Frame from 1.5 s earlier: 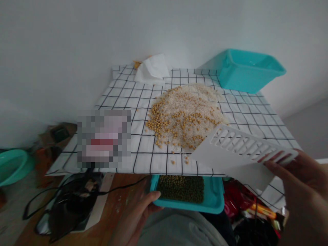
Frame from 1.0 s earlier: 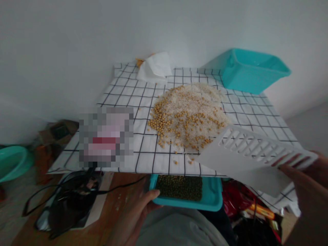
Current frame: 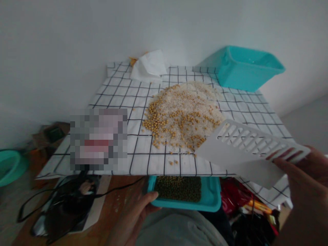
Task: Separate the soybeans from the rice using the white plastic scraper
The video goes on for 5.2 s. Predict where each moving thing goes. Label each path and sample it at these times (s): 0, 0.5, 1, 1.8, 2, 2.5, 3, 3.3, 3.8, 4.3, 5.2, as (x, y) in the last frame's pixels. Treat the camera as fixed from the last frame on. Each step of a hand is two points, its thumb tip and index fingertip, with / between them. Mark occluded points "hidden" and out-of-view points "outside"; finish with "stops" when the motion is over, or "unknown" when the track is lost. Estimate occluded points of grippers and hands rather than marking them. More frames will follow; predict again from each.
white slotted plastic scraper: (249, 152) (239, 160) (242, 154) (232, 151) (229, 149) (227, 150) (230, 150) (227, 155) (236, 148) (231, 151) hidden
shallow teal tray of beans: (184, 191) (184, 191) (185, 191) (185, 191) (184, 191) (183, 191) (183, 191) (183, 191) (183, 191) (183, 191) (177, 190)
left hand: (158, 188)/(153, 171) (158, 187)/(154, 172) (158, 188)/(154, 172) (159, 190)/(159, 186) (158, 191)/(157, 187) (156, 189)/(152, 172) (156, 189)/(152, 172) (157, 189)/(154, 173) (157, 190)/(155, 175) (157, 189)/(155, 174) (150, 190)/(148, 173)
right hand: (272, 159)/(278, 153) (267, 163)/(269, 155) (267, 157)/(271, 149) (255, 152)/(259, 144) (251, 150)/(254, 141) (250, 150)/(252, 139) (253, 151)/(257, 144) (251, 153)/(254, 148) (260, 149)/(265, 143) (254, 152)/(258, 146) unknown

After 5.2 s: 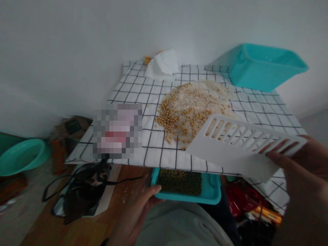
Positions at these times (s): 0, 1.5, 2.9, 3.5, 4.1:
white slotted plastic scraper: hidden (230, 146) (229, 143) (226, 144) (220, 156)

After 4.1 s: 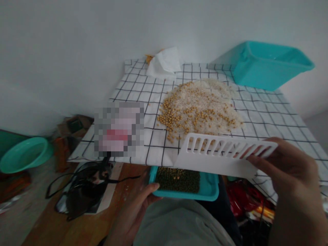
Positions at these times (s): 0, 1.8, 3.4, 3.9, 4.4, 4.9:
white slotted plastic scraper: (223, 155) (216, 135) (207, 140) (221, 132) (208, 108) (176, 96)
shallow teal tray of beans: (184, 182) (180, 183) stops
left hand: (159, 181)/(156, 163) (153, 180)/(154, 179) (150, 180)/(150, 165) (152, 180)/(149, 164) (155, 180)/(149, 165) (153, 181)/(145, 167)
right hand: (247, 157)/(254, 150) (235, 137)/(242, 129) (227, 143)/(233, 135) (240, 135)/(247, 131) (228, 116)/(235, 115) (195, 94)/(204, 91)

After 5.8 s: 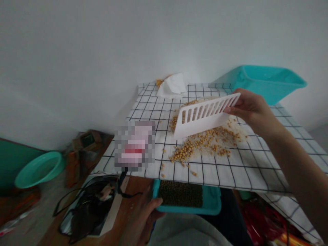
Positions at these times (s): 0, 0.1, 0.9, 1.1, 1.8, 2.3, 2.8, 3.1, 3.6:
white slotted plastic scraper: (205, 118) (211, 120) (220, 153) (221, 155) (221, 156) (212, 162) (199, 148) (200, 160) (224, 138)
shallow teal tray of beans: (187, 196) (187, 195) (194, 198) (194, 197) (193, 198) (191, 198) (183, 197) (179, 194) (185, 197)
left hand: (160, 197)/(157, 178) (160, 195)/(159, 179) (168, 194)/(165, 181) (168, 194)/(165, 180) (168, 197)/(163, 178) (165, 199)/(163, 188) (157, 200)/(155, 186) (153, 198)/(153, 188) (159, 199)/(157, 188)
right hand: (221, 112)/(228, 108) (230, 113)/(238, 110) (241, 155)/(245, 150) (243, 159)/(247, 154) (243, 160)/(246, 156) (234, 165)/(235, 161) (218, 152)/(218, 142) (221, 158)/(223, 155) (240, 142)/(246, 135)

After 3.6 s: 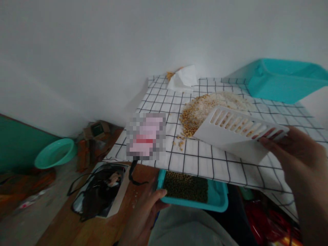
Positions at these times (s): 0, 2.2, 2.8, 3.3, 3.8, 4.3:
white slotted plastic scraper: (238, 134) hidden (245, 151) (243, 156) (239, 151) (236, 152)
shallow teal tray of beans: (193, 189) (202, 189) (202, 189) (201, 188) stops
left hand: (168, 188)/(165, 178) (178, 186)/(175, 175) (178, 185)/(174, 183) unknown

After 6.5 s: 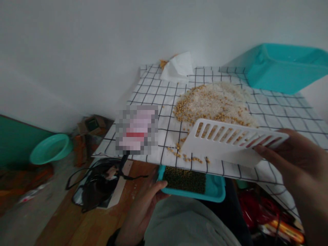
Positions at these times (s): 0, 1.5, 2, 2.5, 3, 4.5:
white slotted plastic scraper: (231, 142) (218, 139) (219, 144) (221, 153) (220, 150) (227, 132)
right hand: (252, 150)/(259, 139) (240, 142)/(244, 137) (242, 148)/(246, 140) (247, 161)/(250, 153) (246, 159)/(250, 153) (249, 137)/(256, 129)

